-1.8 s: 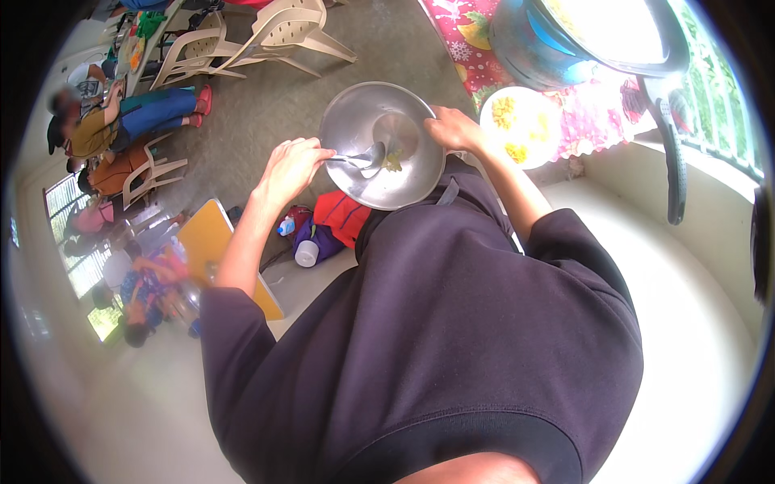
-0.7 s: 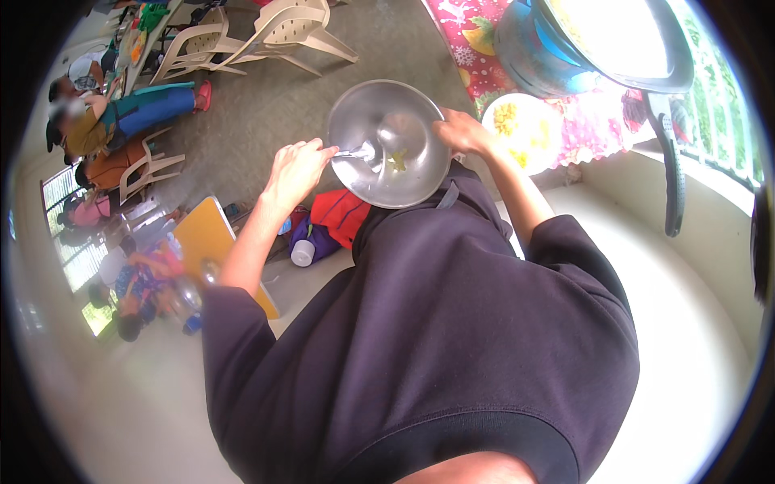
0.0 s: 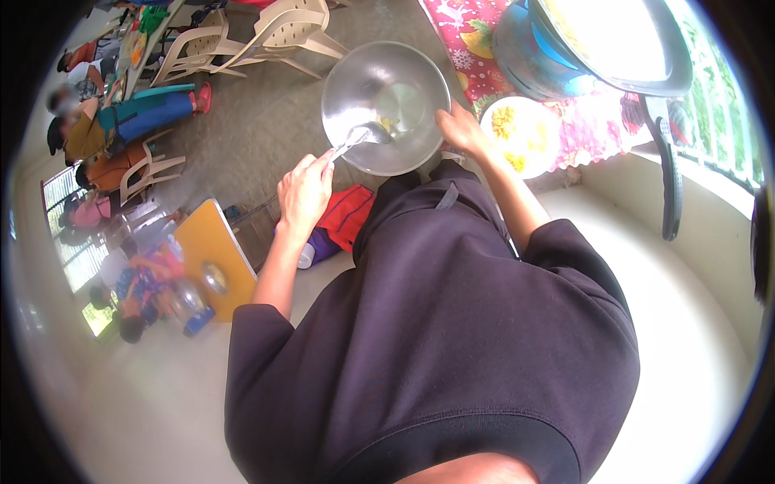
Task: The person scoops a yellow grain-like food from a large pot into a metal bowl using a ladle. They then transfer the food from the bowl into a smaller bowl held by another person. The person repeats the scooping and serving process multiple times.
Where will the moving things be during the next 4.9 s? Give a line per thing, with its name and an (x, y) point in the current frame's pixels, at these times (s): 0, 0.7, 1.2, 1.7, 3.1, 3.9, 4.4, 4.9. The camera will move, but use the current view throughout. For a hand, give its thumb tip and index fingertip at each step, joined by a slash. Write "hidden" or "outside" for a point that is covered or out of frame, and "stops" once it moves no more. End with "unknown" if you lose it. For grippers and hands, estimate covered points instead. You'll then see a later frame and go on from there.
large steel mixing bowl: (386, 109) (385, 104) (387, 110) (390, 111) (395, 92) (394, 64) (400, 48) (426, 49)
metal serving spoon: (354, 139) (356, 134) (360, 137) (367, 133) (359, 107) (346, 82) (360, 71) (390, 75)
left hand: (330, 167)/(331, 153) (331, 160)/(332, 147) (334, 162)/(335, 151) (337, 156)/(341, 145) (332, 131)/(335, 119) (320, 111)/(325, 97) (336, 101)/(340, 85) (371, 109)/(370, 92)
right hand: (439, 111)/(442, 105) (438, 108)/(441, 105) (443, 110)/(444, 104) (448, 110)/(448, 99) (450, 105)/(452, 101) (422, 107)/(443, 95) (431, 94)/(451, 81) (458, 98)/(477, 81)

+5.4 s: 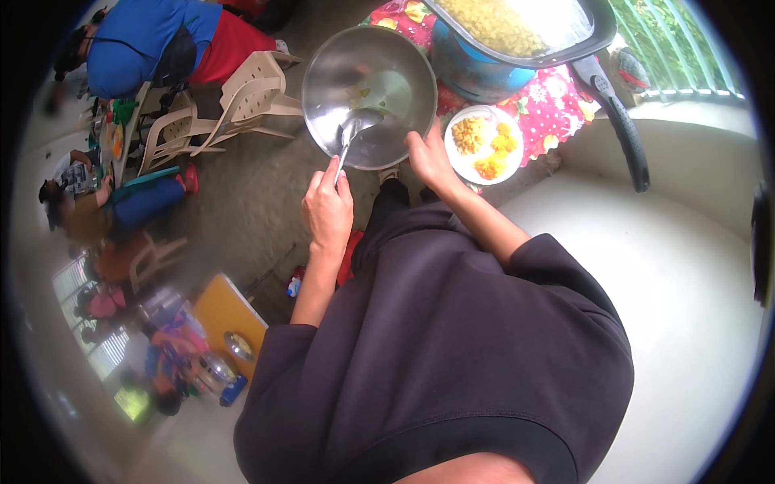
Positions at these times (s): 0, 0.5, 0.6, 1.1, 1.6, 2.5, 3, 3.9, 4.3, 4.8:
large steel mixing bowl: (369, 98) (359, 137) (358, 142) (357, 142) (358, 148) (368, 145) (374, 119) (379, 112) (378, 111) (379, 120)
metal serving spoon: (348, 134) (341, 153) (340, 155) (344, 166) (347, 172) (343, 163) (340, 159) (351, 148) (351, 146) (361, 154)
left hand: (342, 174)/(337, 159) (305, 182)/(311, 167) (302, 184)/(307, 169) (308, 192)/(315, 178) (312, 196)/(318, 183) (308, 194)/(315, 178) (326, 197)/(323, 181) (339, 186)/(336, 168) (339, 184)/(337, 167) (345, 192)/(343, 175)
right hand: (410, 134)/(425, 111) (418, 143)/(414, 132) (417, 146)/(413, 136) (417, 148)/(412, 138) (415, 152)/(410, 141) (422, 154)/(416, 143) (418, 150)/(427, 130) (424, 149)/(431, 126) stops

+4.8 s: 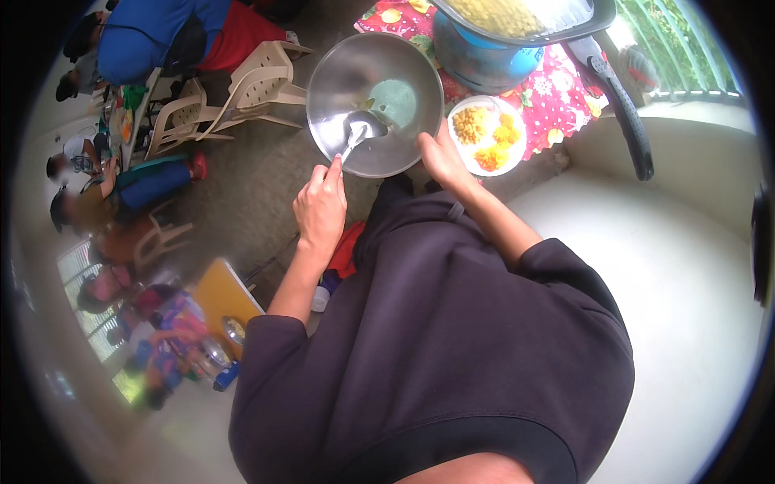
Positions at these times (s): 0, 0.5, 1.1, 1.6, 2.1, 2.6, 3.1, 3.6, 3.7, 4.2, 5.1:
large steel mixing bowl: (375, 105) (377, 113) (369, 111) (373, 114) (389, 113) (378, 110) (355, 115) (351, 101) (351, 99) (356, 91) (366, 90)
metal serving spoon: (355, 138) (343, 149) (332, 130) (336, 135) (349, 142) (348, 136) (317, 152) (304, 115) (303, 121) (291, 104) (319, 116)
left hand: (337, 175)/(337, 159) (325, 184)/(324, 169) (316, 167)/(313, 152) (321, 169)/(320, 155) (341, 165)/(340, 155) (340, 160)/(341, 149) (321, 166)/(319, 154) (292, 149)/(291, 137) (290, 148)/(289, 137) (276, 125)/(278, 115) (302, 135)/(305, 125)
right hand: (421, 135)/(431, 114) (423, 141)/(427, 124) (421, 137)/(427, 114) (425, 142)/(431, 118) (440, 136)/(436, 129) (430, 126)/(422, 110) (406, 119)/(402, 110) (399, 100)/(401, 103) (398, 101)/(400, 105) (400, 103)/(403, 103) (400, 114)/(415, 99)

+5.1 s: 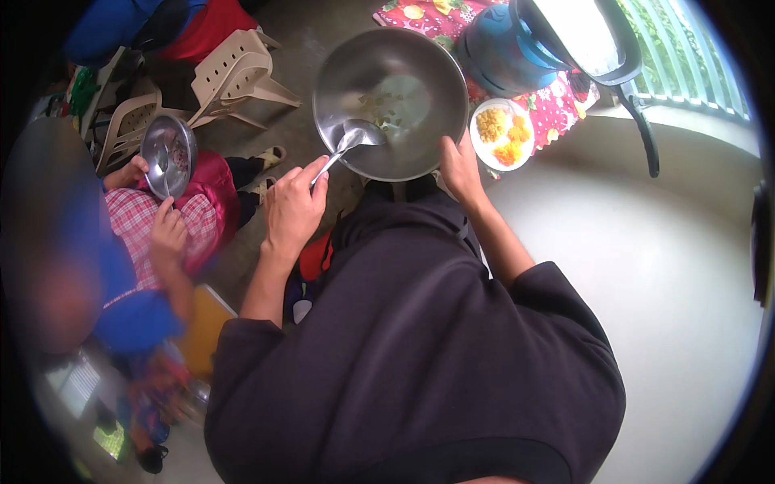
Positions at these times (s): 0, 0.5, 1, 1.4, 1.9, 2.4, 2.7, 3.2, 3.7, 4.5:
large steel mixing bowl: (390, 104) (406, 109) (438, 113) (448, 118) (457, 145) (452, 163) (453, 165) (448, 168) (454, 170) (436, 162)
metal serving spoon: (345, 145) (380, 162) (423, 156) (440, 165) (455, 194) (460, 208) (460, 211) (457, 215) (459, 215) (447, 218)
left hand: (326, 174)/(325, 158) (375, 199)/(367, 181) (417, 202)/(407, 181) (438, 207)/(428, 186) (449, 240)/(438, 222) (449, 257)/(436, 244) (440, 253)/(432, 235) (434, 255)/(432, 238) (431, 253)/(433, 236) (425, 254)/(423, 237)
right hand: (444, 136)/(450, 114) (457, 152)/(454, 121) (485, 163)/(489, 121) (496, 167)/(499, 128) (501, 179)/(501, 139) (503, 189)/(492, 178) (498, 198)/(489, 195) (497, 201)/(485, 198) (498, 203)/(489, 197) (484, 197)/(480, 186)

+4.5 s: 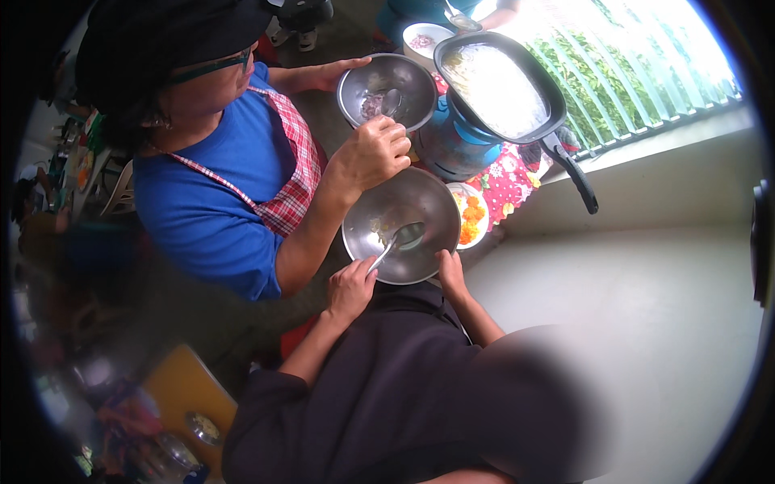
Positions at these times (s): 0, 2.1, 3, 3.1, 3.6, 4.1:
metal serving spoon: (392, 244) (402, 248) (402, 243) (402, 244) (408, 240) (416, 233)
left hand: (376, 272)/(374, 258) (383, 276)/(382, 263) (383, 272)/(382, 258) (383, 271)/(382, 258) (388, 270)/(387, 256) (397, 268)/(396, 253)
right hand: (438, 253)/(438, 249) (449, 258)/(443, 260) (448, 254)/(442, 255) (448, 254)/(443, 255) (450, 251)/(445, 253) (453, 242)/(448, 238)

